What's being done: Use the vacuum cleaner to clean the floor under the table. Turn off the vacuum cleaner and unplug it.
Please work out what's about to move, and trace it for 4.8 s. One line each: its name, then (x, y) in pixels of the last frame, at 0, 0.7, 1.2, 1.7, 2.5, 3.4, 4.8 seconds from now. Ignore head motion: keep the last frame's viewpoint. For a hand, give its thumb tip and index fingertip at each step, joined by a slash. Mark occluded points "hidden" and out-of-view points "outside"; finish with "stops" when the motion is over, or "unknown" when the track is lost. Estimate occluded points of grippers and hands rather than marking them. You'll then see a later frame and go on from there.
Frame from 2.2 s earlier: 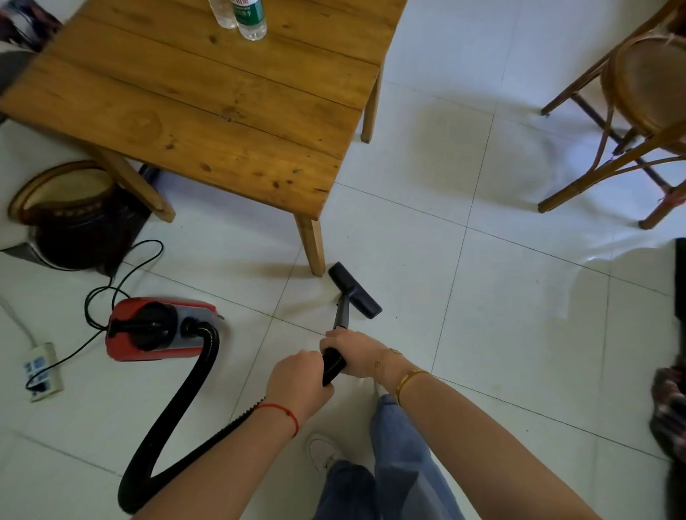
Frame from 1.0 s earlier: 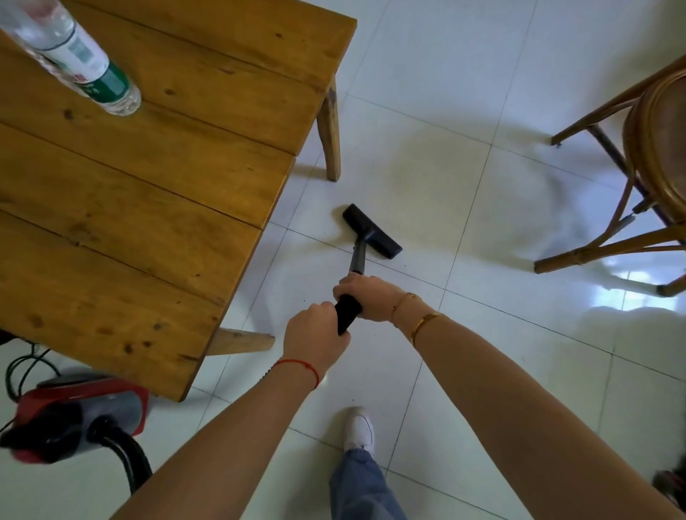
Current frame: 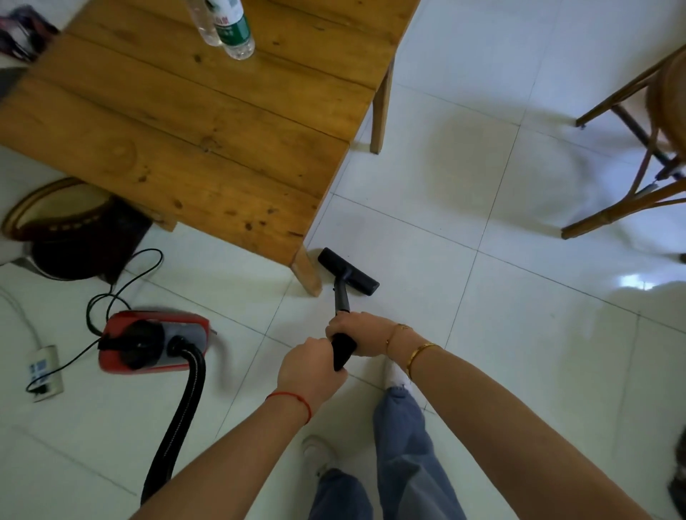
black vacuum hose with wand and floor nozzle: (342, 327) (359, 309) (412, 215) (396, 244) (219, 418) (91, 384) (119, 315)
left hand: (336, 360)/(329, 362) (353, 337)/(344, 334) (406, 232)/(398, 229) (383, 261)/(377, 254) (173, 449)/(181, 433) (39, 391)/(45, 368) (36, 368)/(42, 363)
right hand: (344, 348)/(336, 345) (358, 328)/(351, 324) (408, 234)/(404, 232) (388, 263)/(386, 259) (230, 427)/(221, 419) (116, 395)/(108, 387) (91, 331)/(105, 315)

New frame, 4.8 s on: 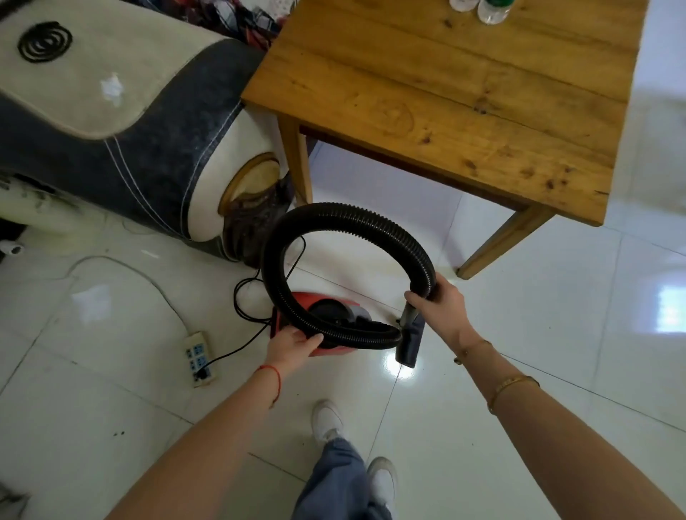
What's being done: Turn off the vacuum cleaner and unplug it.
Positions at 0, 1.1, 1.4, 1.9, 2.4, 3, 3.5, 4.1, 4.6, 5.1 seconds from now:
red and black canister vacuum cleaner: (325, 319) (325, 319) (325, 319) (325, 319) (325, 319) (318, 324) (285, 315) (272, 304) (267, 305) (257, 312)
black vacuum hose with wand and floor nozzle: (422, 281) (373, 281) (373, 271) (371, 266) (371, 269) (367, 266) (309, 220) (289, 186) (290, 191) (313, 186)
left hand: (323, 337)/(315, 335) (307, 346)/(299, 324) (297, 342)/(288, 319) (293, 339)/(287, 321) (307, 338)/(292, 317) (311, 325)/(313, 315) (274, 309)/(271, 297) (263, 300)/(256, 287) (258, 302)/(247, 286) (214, 331)/(199, 313)
right hand: (409, 296)/(413, 280) (352, 317)/(364, 282) (347, 313)/(361, 282) (343, 311)/(355, 282) (345, 313)/(356, 283) (344, 304)/(353, 281) (279, 255)/(288, 232) (250, 225)/(259, 190) (244, 252)/(261, 184) (230, 265)/(230, 222)

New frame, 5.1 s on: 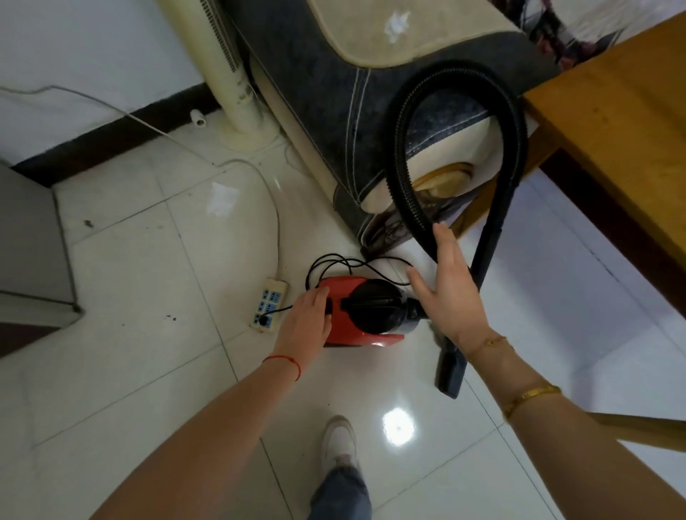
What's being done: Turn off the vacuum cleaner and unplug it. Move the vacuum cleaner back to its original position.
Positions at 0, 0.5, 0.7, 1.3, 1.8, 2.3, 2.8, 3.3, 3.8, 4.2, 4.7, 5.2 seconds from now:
black power cord with plug: (327, 268) (327, 268) (327, 268) (327, 268) (338, 260) (333, 258) (320, 265) (334, 254) (338, 254) (335, 249) (340, 245) (334, 220)
left hand: (330, 310)/(327, 282) (255, 334)/(251, 298) (223, 340)/(216, 303) (213, 337)/(201, 313) (261, 328)/(243, 305) (266, 326)/(257, 308) (267, 326)/(258, 314) (295, 273)/(291, 262) (316, 273)/(310, 267) (310, 265)/(309, 269) (318, 266)/(319, 273) (324, 255)/(321, 258)
right hand: (408, 264)/(438, 222) (342, 326)/(352, 288) (309, 334)/(316, 300) (247, 317)/(252, 302) (258, 313)/(264, 311) (252, 313)/(259, 311) (239, 274)/(251, 279) (294, 245)/(299, 251) (313, 238)/(322, 245) (314, 238)/(324, 245) (315, 243)/(328, 254) (355, 259)/(363, 260)

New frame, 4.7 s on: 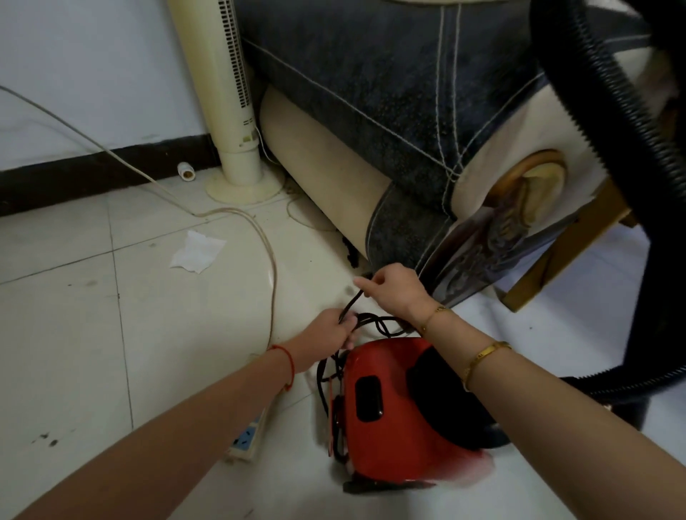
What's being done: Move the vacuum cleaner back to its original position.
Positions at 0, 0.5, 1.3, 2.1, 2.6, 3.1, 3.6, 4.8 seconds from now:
red and black canister vacuum cleaner: (413, 410) (413, 410) (451, 401) (469, 387) (468, 386) (471, 397) hidden hidden
black vacuum hose with wand and floor nozzle: (656, 225) (656, 225) (665, 194) (642, 197) (621, 210) (608, 234) hidden hidden
black power cord with plug: (354, 321) (358, 288) (417, 263) (426, 281) (427, 288) (457, 307) hidden hidden
left hand: (357, 319)/(361, 329) (373, 292)/(368, 296) (485, 338)/(472, 304) (487, 347)/(486, 327) (509, 351)/(491, 329) (524, 363)/(520, 330) unknown
right hand: (353, 276)/(372, 298) (535, 211)/(549, 217) (602, 225)/outside (659, 222)/(679, 209) (639, 218)/(650, 201) (674, 200)/(674, 166) unknown

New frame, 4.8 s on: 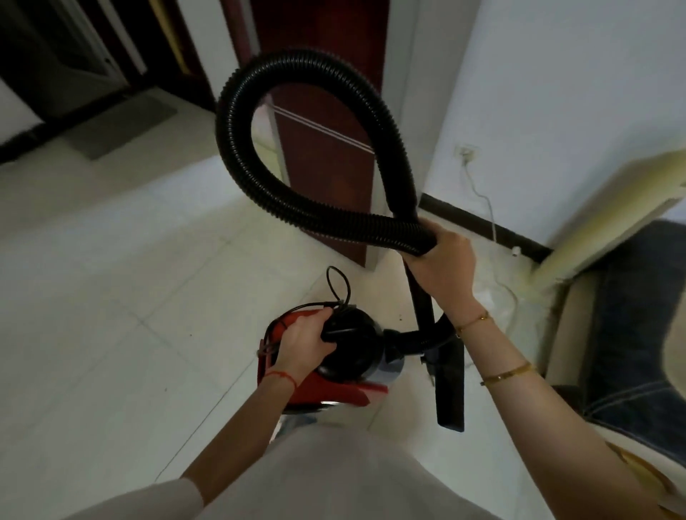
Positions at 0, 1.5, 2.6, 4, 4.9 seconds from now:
red and black canister vacuum cleaner: (330, 357) (37, 228) outside outside outside
black vacuum hose with wand and floor nozzle: (407, 227) outside outside outside outside
black power cord with plug: (334, 298) (2, 196) outside outside outside
left hand: (332, 342)/(337, 314) (24, 223)/(22, 213) outside outside outside
right hand: (398, 243)/(407, 216) outside outside outside outside

